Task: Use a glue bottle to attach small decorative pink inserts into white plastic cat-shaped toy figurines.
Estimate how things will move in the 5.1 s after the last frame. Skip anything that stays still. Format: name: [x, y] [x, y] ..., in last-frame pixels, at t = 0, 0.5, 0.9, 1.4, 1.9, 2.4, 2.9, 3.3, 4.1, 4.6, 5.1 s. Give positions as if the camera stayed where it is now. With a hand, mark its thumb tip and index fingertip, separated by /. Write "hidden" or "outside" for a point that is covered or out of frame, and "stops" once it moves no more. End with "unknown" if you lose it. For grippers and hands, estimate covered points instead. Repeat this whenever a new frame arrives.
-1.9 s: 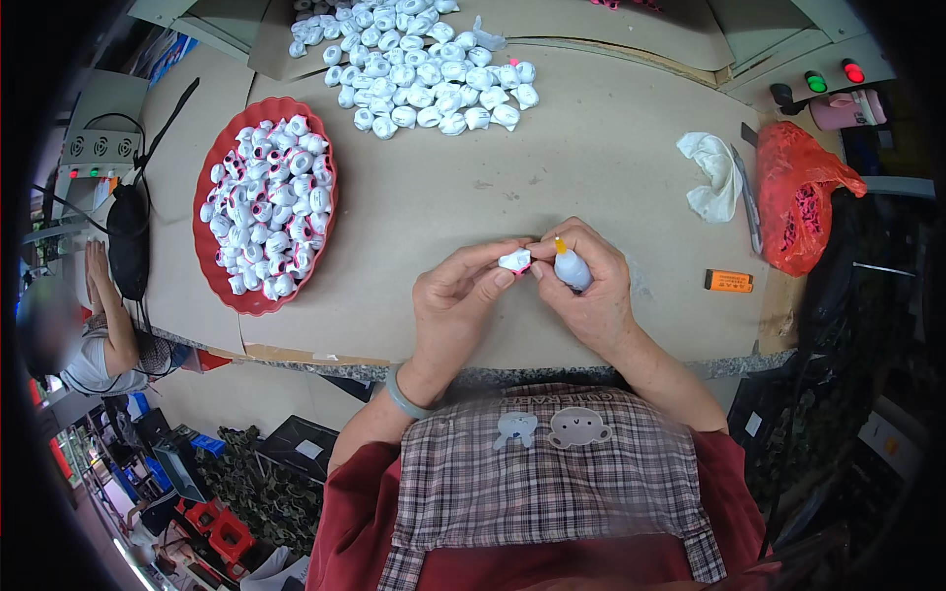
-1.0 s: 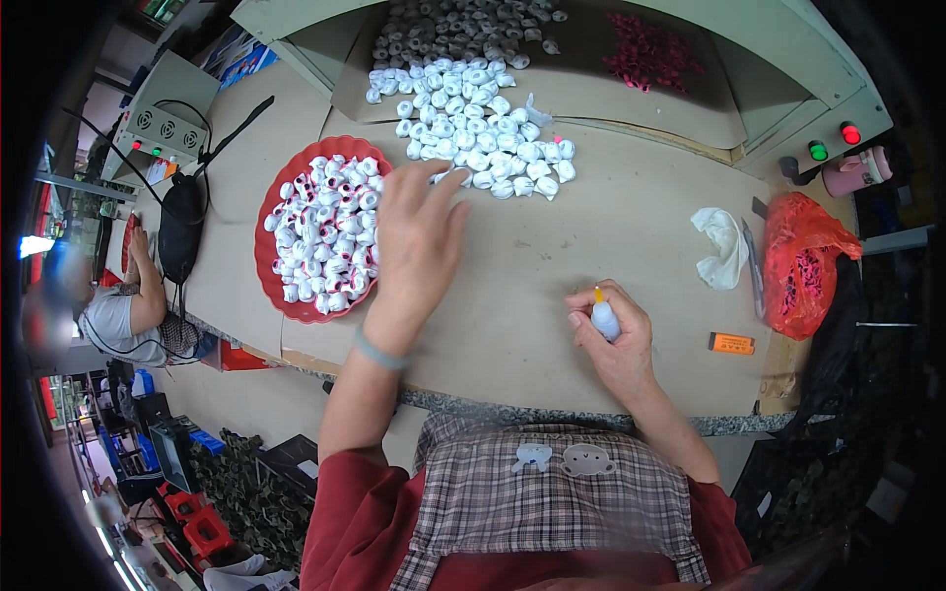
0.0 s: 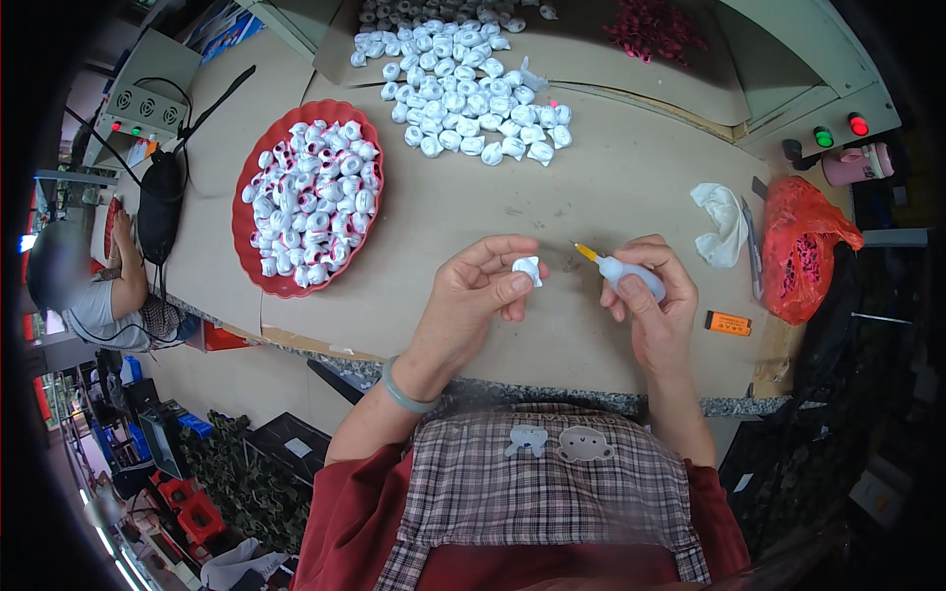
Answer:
glue bottle with yellow nozzle: [630, 276] [643, 280] [638, 297] [628, 302] [619, 304] [619, 302] [619, 301] [635, 294] [634, 296] [630, 293] [646, 242]
left hand: [523, 275]/[533, 248] [527, 280]/[539, 249] [530, 288]/[540, 252] [531, 293]/[537, 259] [529, 289]/[534, 255] [530, 290]/[538, 257] [525, 285]/[532, 254] [524, 283]/[538, 251] [523, 282]/[540, 251] [525, 283]/[543, 250] [516, 286]/[534, 253]
right hand: [621, 278]/[621, 257] [651, 276]/[657, 237] [632, 302]/[655, 256] [612, 313]/[643, 266] [602, 313]/[635, 266] unknown

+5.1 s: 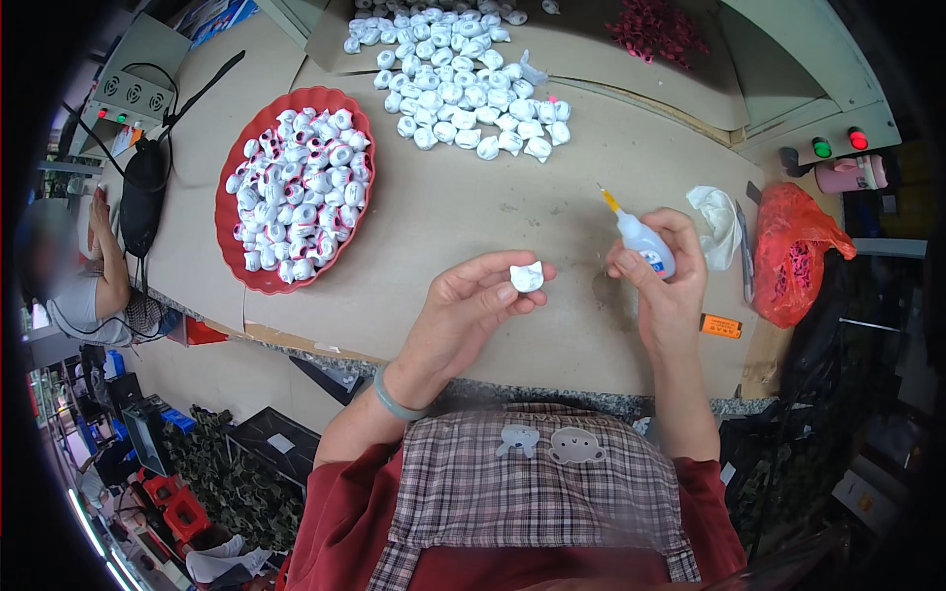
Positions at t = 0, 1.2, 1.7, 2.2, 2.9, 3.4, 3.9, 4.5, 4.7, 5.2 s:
glue bottle with yellow nozzle: [645, 244] [573, 90] [646, 156] [642, 209] [577, 215] [602, 232] [607, 284] [594, 288] [589, 293] [578, 298]
white cat figurine: [526, 276] [495, 276] [503, 278] [490, 272] [471, 263] [479, 262] [519, 283] [525, 291] stops
small pink and black insert: [553, 99] hidden [592, 158] [585, 206] [571, 219] [562, 228] [540, 293] [530, 301] stops
left hand: [512, 285]/[530, 252] [482, 286]/[498, 255] [487, 286]/[507, 256] unknown
right hand: [622, 252]/[642, 219] [568, 101]/[575, 102] [609, 154]/[607, 156] [600, 210]/[604, 201] [570, 224]/[561, 209] [576, 233]/[583, 220] [558, 298]/[558, 286] [547, 303]/[561, 291] [542, 300]/[560, 290] [531, 299]/[554, 292]

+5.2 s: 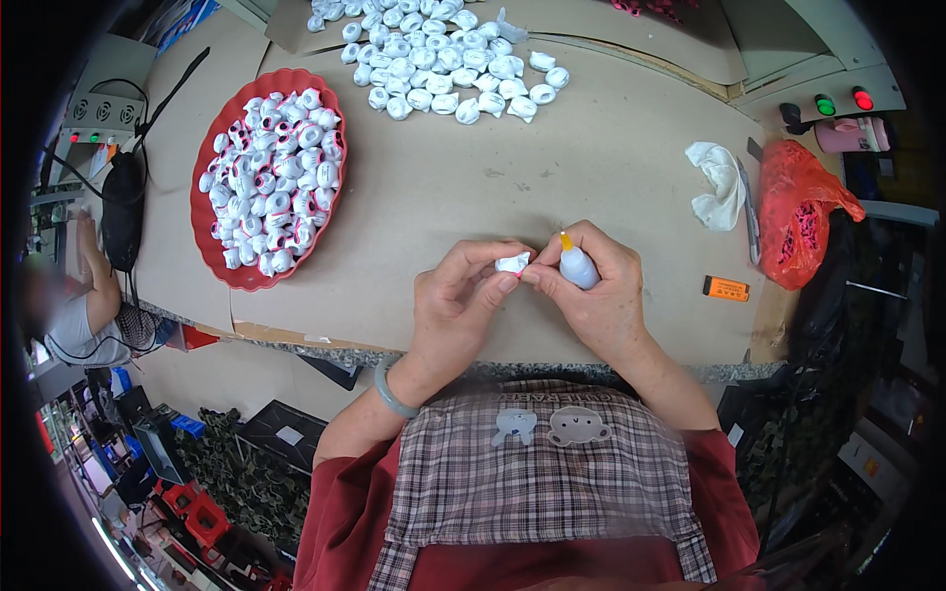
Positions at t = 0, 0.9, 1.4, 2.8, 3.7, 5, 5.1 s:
glue bottle with yellow nozzle: [576, 266] [597, 259] [579, 288] [578, 261] [598, 255] [658, 247] [661, 247]
white cat figurine: [511, 264] [508, 266] [512, 270] [481, 250] hidden hidden hidden
white cat figurine: [557, 77] [557, 77] [557, 77] [557, 77] hidden [543, 236] [543, 238]
small pink and black insert: [517, 275] [514, 277] [515, 283] [488, 262] hidden hidden hidden
left hand: [512, 278]/[516, 251] [495, 278]/[513, 240] [508, 288]/[515, 252] [474, 270]/[471, 237] [553, 90]/[575, 74] [521, 236]/[547, 204] [522, 239]/[547, 206]
right hand: [526, 270]/[550, 261] [545, 262]/[553, 243] [537, 278]/[536, 258] [536, 263]/[538, 242] [564, 257]/[565, 243] [642, 252]/[663, 210] [644, 250]/[665, 210]

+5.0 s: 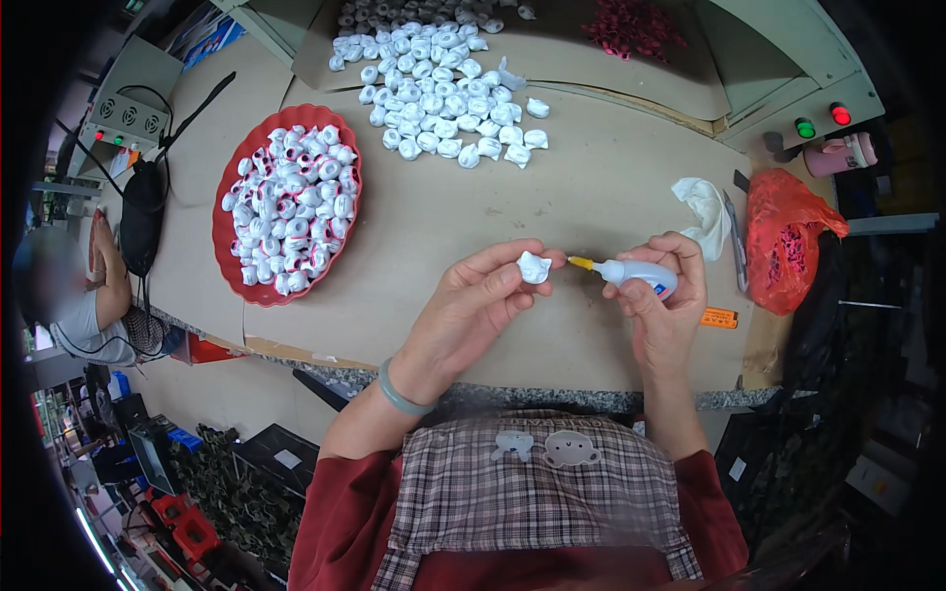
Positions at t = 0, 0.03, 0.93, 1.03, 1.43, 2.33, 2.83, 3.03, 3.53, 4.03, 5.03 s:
glue bottle with yellow nozzle: [640, 276] [643, 276] [629, 297] [627, 298] [621, 299] [624, 299] [614, 299] [617, 296] [631, 296] [633, 297] [655, 240]
left hand: [514, 267]/[539, 239] [515, 270]/[539, 241] [525, 287]/[526, 253] [526, 288]/[528, 253] [528, 287]/[530, 255] [522, 286]/[529, 255] [522, 283]/[530, 255] [522, 285]/[533, 255] [519, 281]/[538, 255] [513, 283]/[535, 255] [508, 278]/[530, 248]
right hand: [625, 280]/[645, 242] [626, 279]/[647, 241] [619, 308]/[643, 263] [623, 307]/[642, 260] [619, 308]/[635, 259] [611, 310]/[636, 269] [605, 308]/[626, 265] [612, 307]/[631, 261] [634, 304]/[648, 258] [624, 305]/[644, 264] [660, 244]/[664, 219]

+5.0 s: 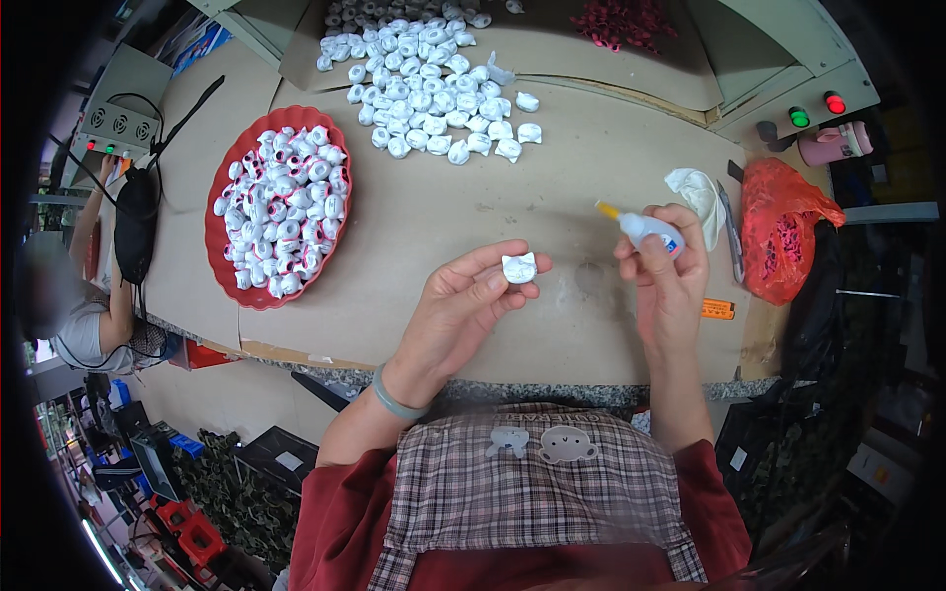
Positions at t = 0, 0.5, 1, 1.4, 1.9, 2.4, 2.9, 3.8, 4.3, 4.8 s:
glue bottle with yellow nozzle: [649, 232] [619, 158] [617, 6] [613, 15] [591, 10] hidden hidden [674, 37] [670, 65] [647, 67]
pile of pink inserts: [622, 21] [622, 21] [600, 23] [604, 39] [615, 55] [621, 55] [640, 59] stops
right hand: [654, 236]/[657, 211] [605, 168]/[607, 148] [602, 14]/outside [596, 23]/[604, 3] [579, 22]/[584, 11] outside [620, 12]/outside [665, 47]/[661, 35] [661, 71]/[663, 60] [638, 72]/[643, 65]

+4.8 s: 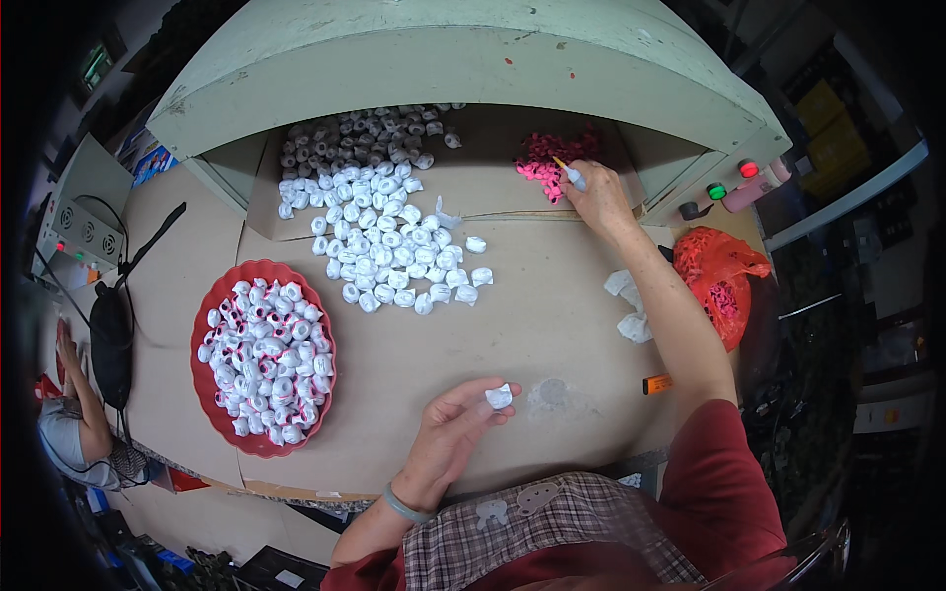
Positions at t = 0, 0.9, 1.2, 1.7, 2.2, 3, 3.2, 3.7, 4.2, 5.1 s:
glue bottle with yellow nozzle: [575, 177] [577, 379] [566, 395] [569, 396] [559, 404] [549, 398] [547, 405] [544, 414] [548, 410] [555, 399]
white cat figurine: [498, 396] [501, 397] [510, 406] [514, 410] [509, 413] [499, 401] [501, 403] [505, 409] [503, 409] [461, 391]
small pink and black insert: hidden [530, 399] [519, 420] [520, 416] [514, 421] [503, 411] [505, 412] [510, 416] [509, 416] [465, 397]
left hand: [486, 405]/[501, 381] [492, 409]/[498, 382] [500, 417]/[506, 390] [512, 425]/[512, 394] [510, 424]/[512, 400] [499, 413]/[499, 389] [500, 415]/[501, 390] [505, 419]/[505, 398] [501, 418]/[502, 396] [459, 398]/[458, 374]
right hand: [567, 185]/[571, 176] [544, 394]/[545, 384] [531, 417]/[539, 407] [531, 416]/[541, 407] [521, 417]/[533, 408] [512, 406]/[523, 386] [514, 409]/[520, 390] [514, 414]/[523, 403] [520, 408]/[520, 399] [598, 389]/[601, 366]

